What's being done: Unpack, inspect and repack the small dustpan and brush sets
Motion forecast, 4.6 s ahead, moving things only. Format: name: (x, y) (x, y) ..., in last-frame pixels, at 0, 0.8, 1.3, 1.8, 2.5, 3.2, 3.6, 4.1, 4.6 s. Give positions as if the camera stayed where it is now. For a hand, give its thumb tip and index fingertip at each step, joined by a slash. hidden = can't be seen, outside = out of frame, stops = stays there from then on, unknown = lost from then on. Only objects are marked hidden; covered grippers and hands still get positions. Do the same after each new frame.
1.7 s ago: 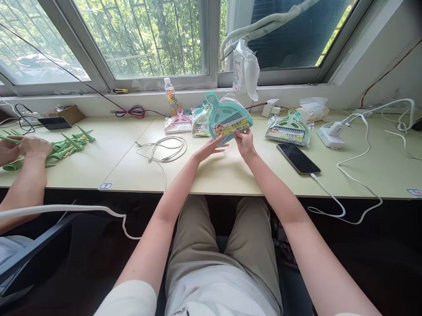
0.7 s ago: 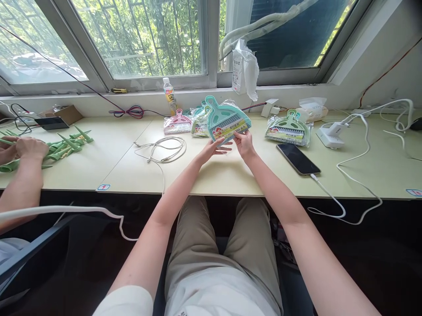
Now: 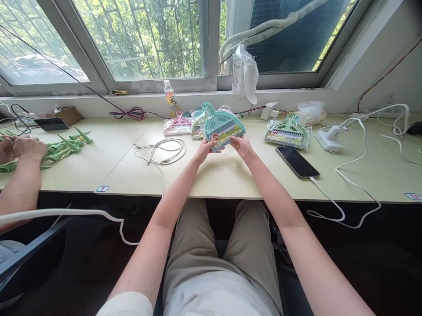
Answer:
teal dustpan and brush set in clear wrapper: (224, 128) (214, 130) (221, 132) (228, 129) (222, 126) (221, 129) (229, 122) (295, 129) (292, 126)
left hand: (219, 142)/(218, 134) (204, 141)/(205, 136) (214, 146)/(217, 143) (215, 136)/(212, 131) (207, 135)/(206, 130) unknown
right hand: (230, 135)/(234, 132) (231, 132)/(234, 134) (234, 132)/(240, 133) (239, 136)/(241, 133) (232, 134)/(238, 131) (227, 138)/(231, 137) (238, 133)/(242, 131) (305, 143)/(310, 138) (302, 138)/(307, 138)

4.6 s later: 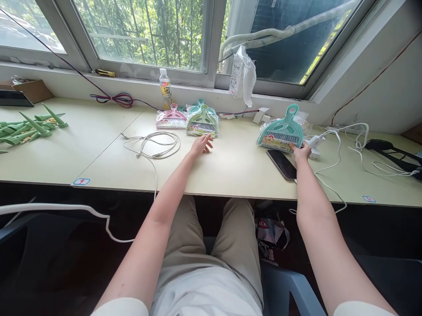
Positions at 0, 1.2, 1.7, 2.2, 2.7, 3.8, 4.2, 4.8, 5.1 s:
green dustpan: (202, 122) (202, 122) (202, 122) (210, 133) (220, 130) (216, 128) (212, 127) (224, 130) (223, 131)
small green brush with grey bristles: (202, 124) (202, 124) (202, 124) (207, 136) (214, 135) (211, 131) (207, 130) (215, 135) (215, 136)
colourful printed label card: (201, 129) (201, 129) (201, 129) (209, 141) (221, 143) (226, 142) (261, 155) (275, 154) (275, 154)
clear plastic wrapper bag: (202, 122) (202, 122) (202, 122) (210, 133) (220, 131) (214, 130) (212, 130) (218, 131) (217, 131)
left hand: (211, 132)/(213, 141) (197, 131)/(202, 138) (200, 132)/(203, 139) (188, 132)/(188, 129) (199, 129)/(198, 130) (193, 127)/(193, 127) (188, 125)/(190, 125) (196, 124)/(198, 126) (193, 124)/(196, 130)
right hand: (289, 144)/(293, 144) (220, 142)/(225, 137) (216, 135)/(216, 137) (222, 140)/(220, 143) (231, 132)/(230, 138) (223, 141)/(228, 139) (250, 137)/(248, 132) (222, 136)/(225, 137) (223, 138)/(227, 135)

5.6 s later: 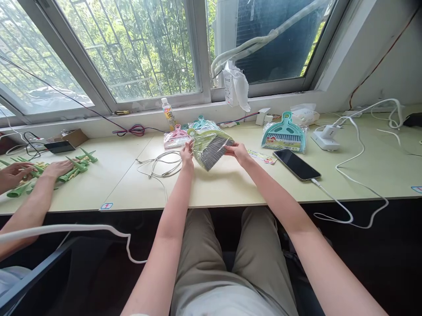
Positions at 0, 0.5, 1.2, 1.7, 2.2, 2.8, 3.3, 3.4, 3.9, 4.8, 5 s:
green dustpan: (211, 147) (213, 158) (225, 143) (225, 141) (219, 150) (224, 157) (223, 156) (223, 156) (210, 157) (221, 161) (231, 165)
small green brush with grey bristles: (213, 150) (217, 159) (226, 145) (226, 144) (221, 153) (224, 161) (226, 159) (226, 159) (244, 160) (234, 160) (234, 166)
clear plastic wrapper bag: (208, 146) (207, 158) (179, 161) (163, 162) stops
left hand: (187, 141)/(192, 141) (197, 143)/(195, 144) (163, 152)/(140, 147) (199, 149)/(201, 149) (208, 143)/(209, 143) (215, 146)/(216, 142) (216, 144)/(217, 139) (213, 143)/(215, 139) (195, 150)/(199, 154) (210, 155)/(212, 160) (214, 159)/(218, 162)
right hand: (221, 147)/(223, 145) (222, 150)/(222, 148) (238, 141)/(240, 138) (236, 140)/(240, 138) (236, 148)/(236, 142) (220, 145)/(224, 146) (220, 148)/(224, 147) (221, 146)/(225, 146) (241, 149)/(245, 148) (231, 149)/(233, 148) (227, 156)/(228, 155)

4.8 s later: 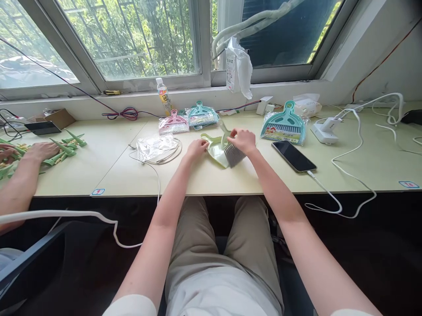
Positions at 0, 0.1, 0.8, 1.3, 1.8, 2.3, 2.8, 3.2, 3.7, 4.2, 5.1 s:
green dustpan: (218, 150) (228, 154) (225, 155) (229, 153) (224, 144) (208, 134) (202, 130) (203, 129) (204, 130) (213, 130) (214, 130)
small green brush with grey bristles: (231, 149) (231, 155) (227, 157) (231, 155) (224, 148) (210, 137) (205, 132) (206, 132) (207, 132) (214, 131) (215, 130)
colourful printed label card: (265, 148) (265, 148) (265, 148) (265, 148) (265, 148) (240, 137) (228, 151) (232, 151) (237, 152) (223, 136) (223, 136)
left hand: (207, 143)/(208, 148) (210, 147)/(215, 151) (207, 145)/(215, 138) (211, 147)/(214, 148) (215, 133)/(212, 125) (201, 137)/(199, 136) (197, 130)/(194, 131) (198, 132)/(194, 130) (200, 133)/(192, 128) (213, 133)/(207, 129) (215, 140)/(208, 130)
right hand: (228, 138)/(231, 137) (224, 145)/(226, 144) (217, 148)/(219, 147) (220, 149)/(218, 140) (220, 137)/(222, 131) (238, 140)/(236, 135) (225, 150)/(225, 146) (231, 154)/(227, 144) (234, 152)/(234, 149) (221, 134)/(229, 135) (222, 133)/(229, 139)

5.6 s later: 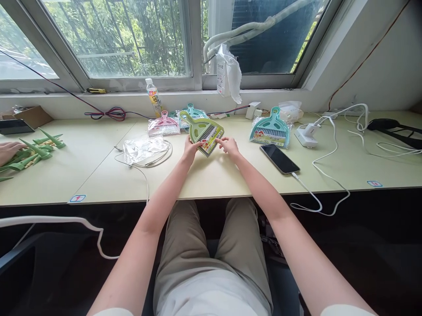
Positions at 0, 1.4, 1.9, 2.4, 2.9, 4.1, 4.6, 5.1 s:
green dustpan: (205, 133) (206, 134) (213, 135) (216, 132) (212, 138) (202, 144) (205, 136) (202, 134)
small green brush with grey bristles: (206, 133) (207, 134) (214, 135) (217, 132) (213, 138) (204, 144) (205, 136) (204, 134)
colourful printed label card: (212, 139) (213, 139) (218, 138) (220, 134) (217, 140) (210, 144) (210, 137) (209, 136)
clear plastic wrapper bag: (144, 151) (144, 151) (144, 151) (166, 132) (169, 142) (174, 134) (183, 123) (187, 123)
left hand: (204, 143)/(198, 133) (204, 143)/(199, 134) (172, 142)/(161, 132) (177, 143)/(185, 137) (188, 146)/(193, 142) (175, 137)/(176, 137) (189, 132)/(186, 127) (162, 126)/(174, 123)
right hand: (214, 139)/(219, 144) (215, 142)/(213, 141) (220, 141)/(219, 140) (223, 137)/(222, 136) (221, 142)/(220, 141) (211, 145)/(212, 145) (212, 141)/(213, 140) (210, 139)/(212, 139)

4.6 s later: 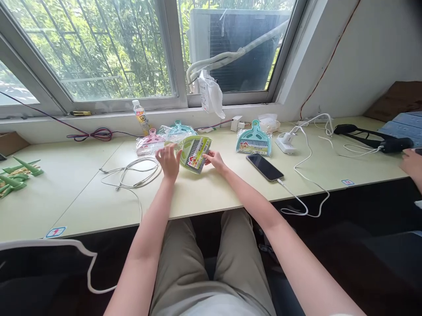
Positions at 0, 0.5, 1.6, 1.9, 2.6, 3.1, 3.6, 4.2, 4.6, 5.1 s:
green dustpan: (194, 152) (191, 150) (194, 147) (197, 143) (196, 143) (197, 143) (199, 142) (189, 148) (193, 151) (197, 149)
small green brush with grey bristles: (194, 152) (193, 150) (195, 148) (198, 144) (196, 145) (198, 144) (199, 144) (190, 149) (194, 151) (198, 150)
clear plastic wrapper bag: (171, 143) (176, 142) (186, 141) (192, 138) (195, 143) (196, 143) (198, 142) (190, 151) (194, 153) (197, 150)
left hand: (178, 149)/(175, 144) (151, 145)/(163, 141) (184, 150)/(189, 150) (189, 152)/(192, 150) (195, 154)/(194, 150) (197, 154)/(193, 149) (199, 155)/(194, 149) (185, 157)/(181, 152) (186, 160)/(187, 156) (192, 161)/(193, 156)
right hand: (201, 155)/(202, 154) (199, 154)/(201, 154) (200, 155)/(200, 155) (202, 153)/(203, 152) (202, 154)/(204, 153) (203, 154)/(203, 152) (205, 154)/(205, 152) (217, 152)/(213, 143) (211, 148)/(211, 149) (212, 148)/(212, 149)

